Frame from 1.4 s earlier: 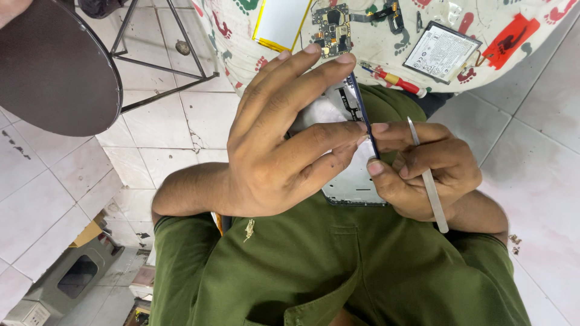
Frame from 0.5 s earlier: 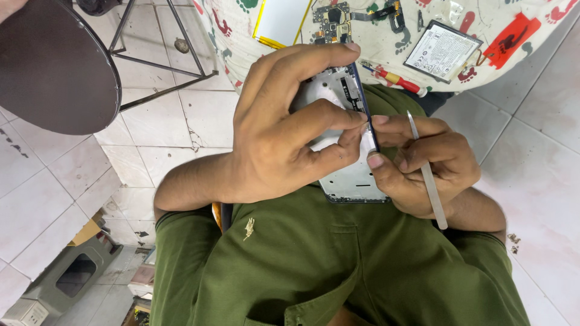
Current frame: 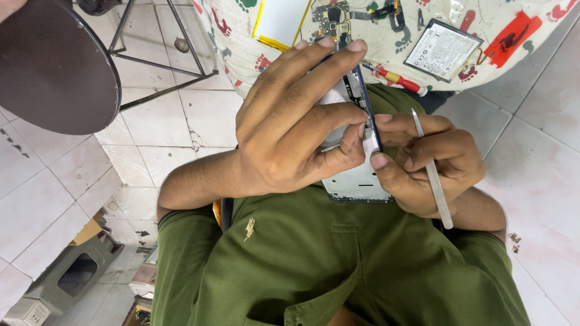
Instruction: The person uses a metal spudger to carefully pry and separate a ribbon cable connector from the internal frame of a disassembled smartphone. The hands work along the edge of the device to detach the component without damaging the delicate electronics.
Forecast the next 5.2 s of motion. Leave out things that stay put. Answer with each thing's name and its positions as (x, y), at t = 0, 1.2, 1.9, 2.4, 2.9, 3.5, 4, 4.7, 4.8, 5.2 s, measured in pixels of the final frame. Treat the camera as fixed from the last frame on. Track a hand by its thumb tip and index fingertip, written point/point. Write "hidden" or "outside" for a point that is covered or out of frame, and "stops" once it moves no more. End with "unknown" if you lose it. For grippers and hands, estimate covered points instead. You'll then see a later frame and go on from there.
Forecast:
metal tweezers-like spudger: (432, 169) (447, 158) (448, 158) (443, 154) (443, 154) (437, 157) stops
left hand: (369, 120)/(351, 112) (339, 121)/(344, 108) (335, 121)/(340, 109) (324, 109)/(329, 104) (323, 100)/(325, 103) (327, 116)/(327, 110) (325, 123)/(325, 115) (332, 127)/(331, 115) (335, 126)/(331, 113) (346, 130)/(337, 122)
right hand: (381, 154)/(414, 150) (393, 146)/(429, 139) (393, 147)/(428, 139) (388, 146)/(419, 139) (387, 146)/(418, 137) (383, 147)/(414, 139) (381, 147)/(413, 140) (383, 140)/(418, 141) stops

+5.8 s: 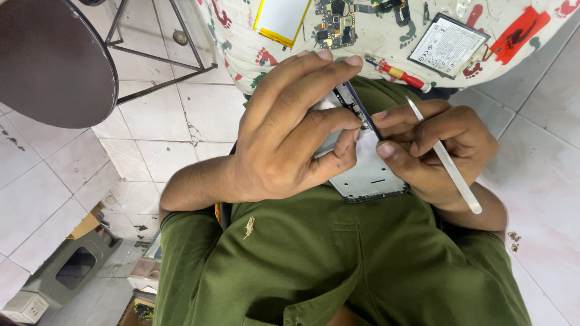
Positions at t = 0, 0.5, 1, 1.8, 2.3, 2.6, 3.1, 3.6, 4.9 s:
metal tweezers-like spudger: (444, 156) (444, 155) (442, 154) (440, 134) (443, 125) (448, 124) (452, 129) (452, 133) (453, 134)
left hand: (348, 126)/(345, 117) (354, 126)/(347, 118) (356, 136)/(351, 117) (320, 117)/(340, 109) (327, 112)/(322, 102) (334, 113)/(330, 97) (329, 110)/(331, 102) (330, 112)/(334, 105) (334, 116)/(334, 108)
right hand: (388, 141)/(421, 140) (387, 140)/(421, 139) (387, 141)/(420, 138) (382, 123)/(414, 124) (385, 120)/(418, 117) (389, 120)/(421, 118) (392, 124)/(426, 124) (392, 129)/(425, 130) (391, 132)/(426, 130)

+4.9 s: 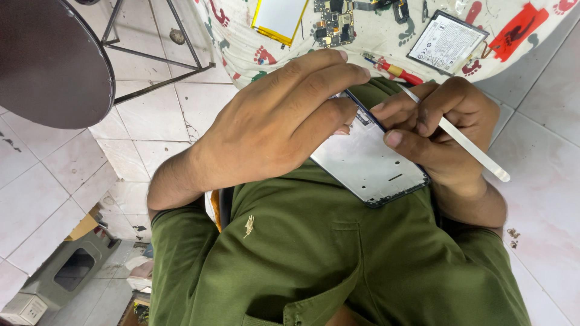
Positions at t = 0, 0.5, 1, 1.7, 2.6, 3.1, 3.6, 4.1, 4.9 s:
left hand: (333, 113)/(333, 104) (343, 116)/(345, 104) (347, 113)/(352, 103) (357, 117)/(357, 98) (369, 114)/(350, 109) (364, 121)/(377, 107) (364, 122)/(373, 109) (353, 126)/(366, 81) (350, 122)/(355, 108)
right hand: (391, 129)/(425, 127) (392, 130)/(427, 125) (393, 131)/(428, 126) (390, 131)/(425, 128) (395, 140)/(429, 133) (392, 141)/(425, 134) (394, 140)/(426, 134) (395, 136)/(430, 131) (393, 134)/(428, 130)

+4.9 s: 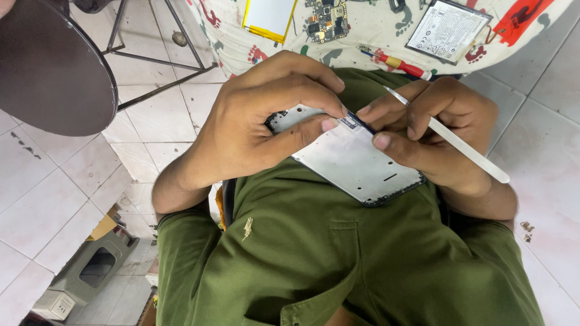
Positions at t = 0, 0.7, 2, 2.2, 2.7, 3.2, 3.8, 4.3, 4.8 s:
smartphone frame with silver plate: (342, 149) (346, 141) (329, 153) (328, 155) (330, 157) (328, 157) (327, 162) stops
metal tweezers-like spudger: (447, 134) (451, 128) (441, 152) (442, 158) (410, 192) (410, 187) (415, 185) stops
left hand: (330, 125)/(332, 111) (336, 117)/(336, 105) (334, 149)/(330, 135) (337, 149)/(329, 136) (339, 145)/(335, 133) (334, 146)/(337, 130) (332, 160)/(339, 135) (334, 158)/(339, 139) (338, 152)/(338, 140)
right hand: (381, 133)/(417, 128) (386, 125)/(421, 118) (372, 142)/(402, 146) (369, 147)/(403, 147) (346, 156)/(384, 168) (347, 150)/(388, 166) (348, 155)/(393, 174) (347, 157)/(392, 173) (342, 162)/(399, 180)

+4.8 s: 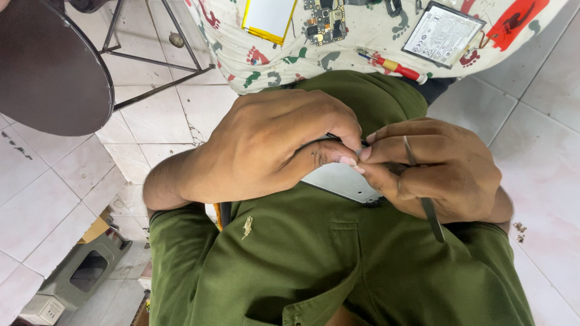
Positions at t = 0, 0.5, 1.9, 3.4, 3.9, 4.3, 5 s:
smartphone frame with silver plate: (337, 165) (336, 164) (339, 173) (348, 189) stops
metal tweezers-like spudger: (422, 188) (421, 191) (391, 205) (413, 191) (418, 196) (417, 196) (412, 198)
left hand: (348, 154)/(348, 141) (344, 147)/(345, 132) (330, 156)/(345, 138) (346, 184)/(356, 164) (338, 191)/(358, 171) (336, 190)/(360, 171) (337, 182)/(358, 168)
right hand: (349, 163)/(407, 182) (353, 159)/(399, 175) (340, 157)/(373, 174) (349, 180)/(377, 167) (346, 184)/(386, 174) (347, 187)/(390, 178) (345, 188)/(389, 182)

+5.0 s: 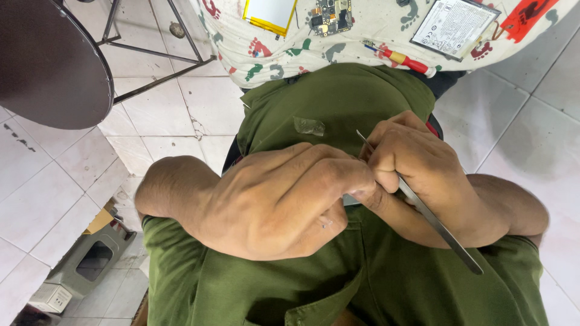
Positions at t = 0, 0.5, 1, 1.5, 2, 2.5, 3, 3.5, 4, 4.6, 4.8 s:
smartphone frame with silver plate: (350, 196) (348, 177) (347, 172) (345, 169) (343, 167) (340, 160) (335, 158) stops
metal tweezers-like spudger: (418, 202) (414, 198) (407, 196) (404, 193) (409, 192) (408, 170) (414, 193) (425, 183) (424, 182) (417, 183) (423, 183)
left hand: (339, 186)/(362, 174) (342, 162)/(353, 151) (339, 156)/(343, 155) (337, 150)/(334, 144) (333, 153)/(339, 135) (325, 138)/(334, 118) (326, 134)/(334, 106) (330, 135)/(335, 112) (331, 140)/(338, 112) (323, 145)/(335, 118) (327, 146)/(336, 120)
right hand: (348, 190)/(394, 185) (355, 170)/(392, 177) (358, 164)/(389, 175) (352, 163)/(386, 172) (355, 160)/(388, 167) (353, 147)/(387, 145) (364, 162)/(384, 146) (360, 155)/(373, 149) (354, 159)/(369, 146) (352, 160)/(365, 150) (353, 159)/(372, 152)

